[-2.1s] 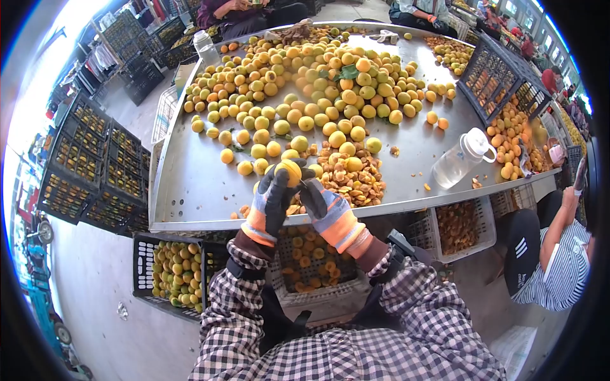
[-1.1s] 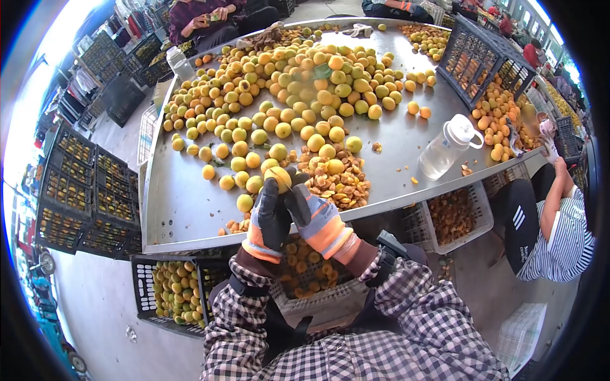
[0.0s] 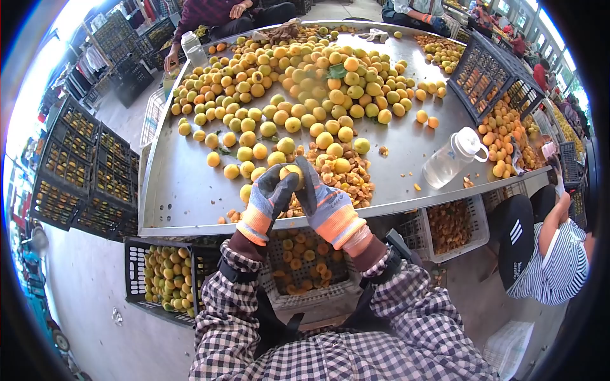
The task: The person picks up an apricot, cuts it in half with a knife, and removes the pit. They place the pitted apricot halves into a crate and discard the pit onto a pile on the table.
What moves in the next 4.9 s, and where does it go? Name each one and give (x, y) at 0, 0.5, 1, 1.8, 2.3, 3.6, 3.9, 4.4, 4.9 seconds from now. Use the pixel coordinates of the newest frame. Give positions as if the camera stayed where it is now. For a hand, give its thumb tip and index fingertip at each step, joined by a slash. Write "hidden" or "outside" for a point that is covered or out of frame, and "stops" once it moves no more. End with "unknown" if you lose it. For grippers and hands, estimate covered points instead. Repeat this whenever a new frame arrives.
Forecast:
curved knife with red handle: (297, 179) (296, 187) (294, 188) (311, 174) (300, 187) (374, 149) (368, 147) (358, 140) (358, 144)
yellow-orange apricot: (291, 176) (288, 182) (288, 186) (295, 180) (286, 191) (312, 202) (311, 197) (312, 193) (316, 192)
left hand: (294, 176)/(295, 172) (292, 185)/(290, 173) (290, 192)/(286, 177) (287, 190)/(294, 180) (283, 193)/(291, 193) (319, 208)/(320, 189) (324, 204)/(322, 184) stops
right hand: (303, 198)/(304, 175) (290, 204)/(290, 174) (287, 209)/(288, 173) (300, 191)/(299, 161) (293, 200)/(291, 168) (357, 141)/(346, 133) (349, 144)/(338, 135) (341, 140)/(335, 135) (350, 138)/(341, 140)

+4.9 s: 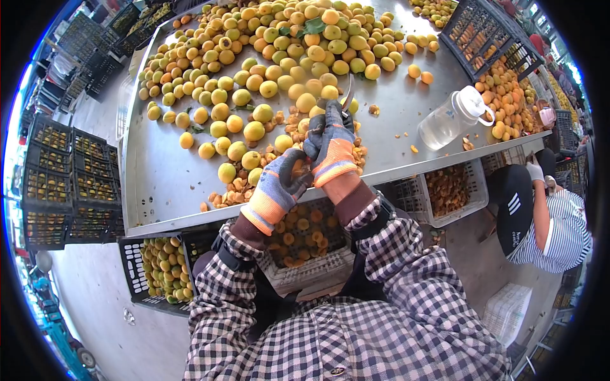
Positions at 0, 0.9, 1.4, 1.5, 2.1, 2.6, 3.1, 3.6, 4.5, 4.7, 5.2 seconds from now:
curved knife with red handle: (345, 107) (355, 104) (384, 85) (387, 87) (394, 81) (386, 79) (388, 73) (356, 80) (267, 149) (260, 153) (259, 171)
yellow-orange apricot: (299, 168) (305, 165) (288, 156) (286, 157) (282, 162) hidden hidden hidden hidden hidden hidden
yellow-green apricot: hidden hidden hidden hidden hidden hidden hidden (255, 101) (239, 143) (236, 149) (235, 171)
left hand: (311, 178)/(308, 156) (317, 172)/(314, 147) (299, 162)/(298, 154) (297, 159)/(296, 154) (289, 151)/(291, 157) (284, 109)/(283, 96) (272, 87)/(266, 75) (264, 113)/(251, 82) (252, 160)/(240, 123) (250, 169)/(240, 131) (240, 178)/(240, 150)
right hand: (334, 100)/(324, 103) (343, 95)/(337, 97) (371, 83)/(360, 82) (376, 84)/(365, 84) (384, 78)/(372, 77) (376, 76)/(364, 75) (380, 70)/(369, 73) (347, 82)/(334, 86) (274, 166)/(272, 154) (266, 172)/(266, 161) (265, 192)/(264, 178)

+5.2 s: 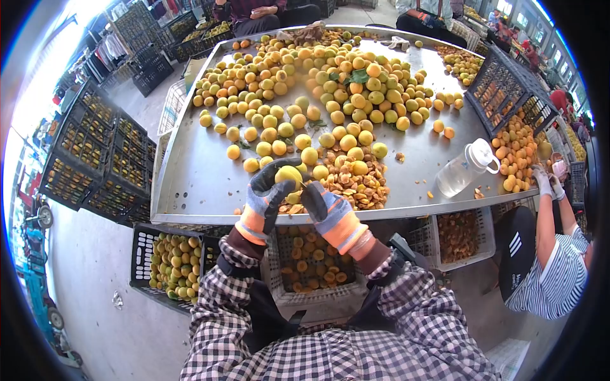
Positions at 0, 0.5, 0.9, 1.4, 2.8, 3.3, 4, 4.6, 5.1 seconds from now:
curved knife with red handle: (304, 185) (301, 183) (304, 184) (304, 180) (310, 182) (309, 183) (307, 187) (300, 197) (300, 205)
yellow-green apricot: (288, 178) (284, 179) (289, 179) (292, 174) (300, 174) (299, 175) (300, 181) (297, 193) (296, 196)
left hand: (293, 183)/(294, 163) (295, 194)/(297, 168) (300, 194)/(293, 161) (290, 173)/(298, 166) (305, 185)/(298, 168) (304, 174)/(299, 162) (307, 190)/(300, 169) (303, 201)/(293, 177) (298, 208)/(291, 181)
right hand: (305, 203)/(307, 192) (305, 207)/(298, 195) (302, 203)/(305, 191) (303, 202)/(306, 188) (310, 197)/(312, 187) (307, 193)/(312, 173) (302, 204)/(304, 169) (302, 209)/(299, 175) (302, 214)/(299, 182)

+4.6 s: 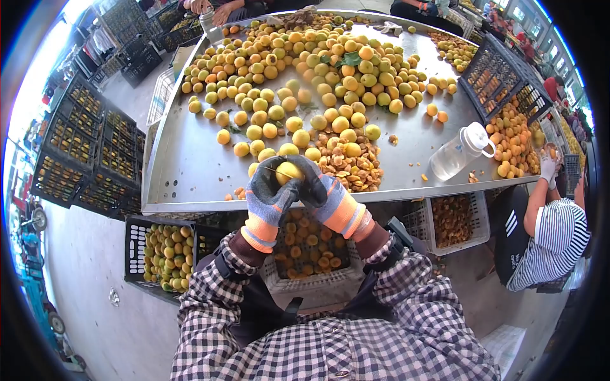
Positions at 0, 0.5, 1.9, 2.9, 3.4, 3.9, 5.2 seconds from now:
curved knife with red handle: (293, 178) (293, 186) (313, 181) (317, 183) (353, 129) (382, 130) (355, 134)
yellow-green apricot: (289, 173) (288, 177) (303, 193) (278, 178) (290, 180) (306, 180) (318, 196)
left hand: (296, 182)/(284, 157) (290, 190)/(282, 161) (308, 205)/(301, 164) (283, 187)/(285, 151) (297, 185)/(300, 162) (309, 188)/(313, 166) (333, 207)/(335, 192)
right hand: (294, 191)/(291, 155) (295, 196)/(290, 162) (302, 201)/(304, 181) (309, 205)/(304, 183) (341, 127)/(328, 130) (373, 125)/(358, 120) (338, 137)/(326, 130)

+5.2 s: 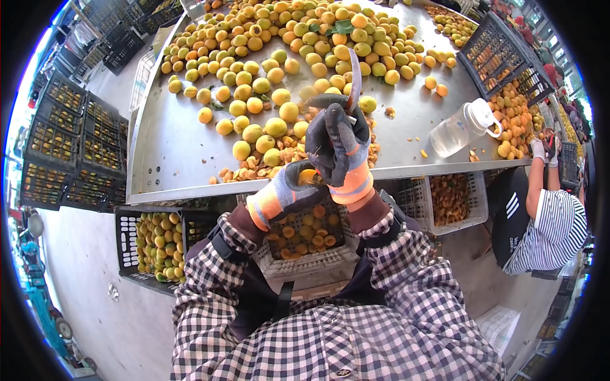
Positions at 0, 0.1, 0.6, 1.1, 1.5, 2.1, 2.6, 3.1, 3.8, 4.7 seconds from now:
curved knife with red handle: (351, 107) (346, 108) (370, 105) (352, 107) (329, 117) (368, 106) (346, 117) (365, 109) (342, 121) (343, 107)
yellow-green apricot: (308, 177) (311, 179) (311, 172) (313, 180) (315, 193) (317, 177) (317, 186) (318, 174) (310, 165) hidden
left hand: (326, 189)/(328, 173) (327, 193)/(331, 174) (327, 184)/(318, 157) (327, 190)/(323, 163) (328, 211)/(335, 181) (334, 189)/(326, 160) (330, 202)/(330, 171) (327, 170)/(327, 167) (312, 172)/(320, 152) (245, 108)/(247, 99)
right hand: (329, 110)/(315, 102) (328, 113)/(314, 106) (349, 100)/(336, 100) (333, 107)/(326, 105) (309, 126)/(301, 125) (350, 104)/(344, 103) (328, 117)/(332, 119) (354, 97)/(351, 103) (331, 128)/(336, 117) (337, 113)/(338, 104)

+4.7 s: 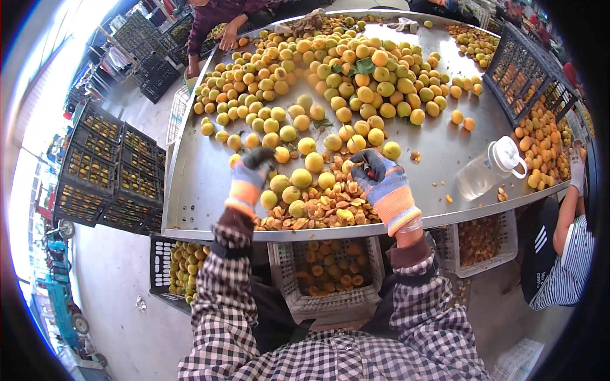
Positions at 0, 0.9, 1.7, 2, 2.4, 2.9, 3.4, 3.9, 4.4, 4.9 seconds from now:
curved knife with red handle: (360, 166) (337, 176) (314, 204) (305, 205) (307, 205) (304, 214) (303, 207) (305, 205) stops
golden yellow apricot: (271, 140) (299, 176) (267, 198) (267, 204) (269, 209) (269, 215) (276, 213) (284, 208) (285, 200) (291, 197)
left hand: (270, 161)/(272, 152) (303, 190)/(298, 159) (278, 214)/(273, 172) (283, 216)/(279, 179) (284, 221)/(278, 184) (287, 229)/(283, 188) (283, 219)/(294, 192) (281, 208)/(298, 187) (269, 192)/(303, 188) (274, 183)/(311, 190)
right hand: (354, 172)/(356, 162) (322, 185)/(325, 166) (321, 215)/(318, 200) (319, 226)/(312, 210) (319, 226)/(315, 213) (315, 231)/(310, 218) (313, 231)/(306, 213) (308, 225)/(309, 212) stops

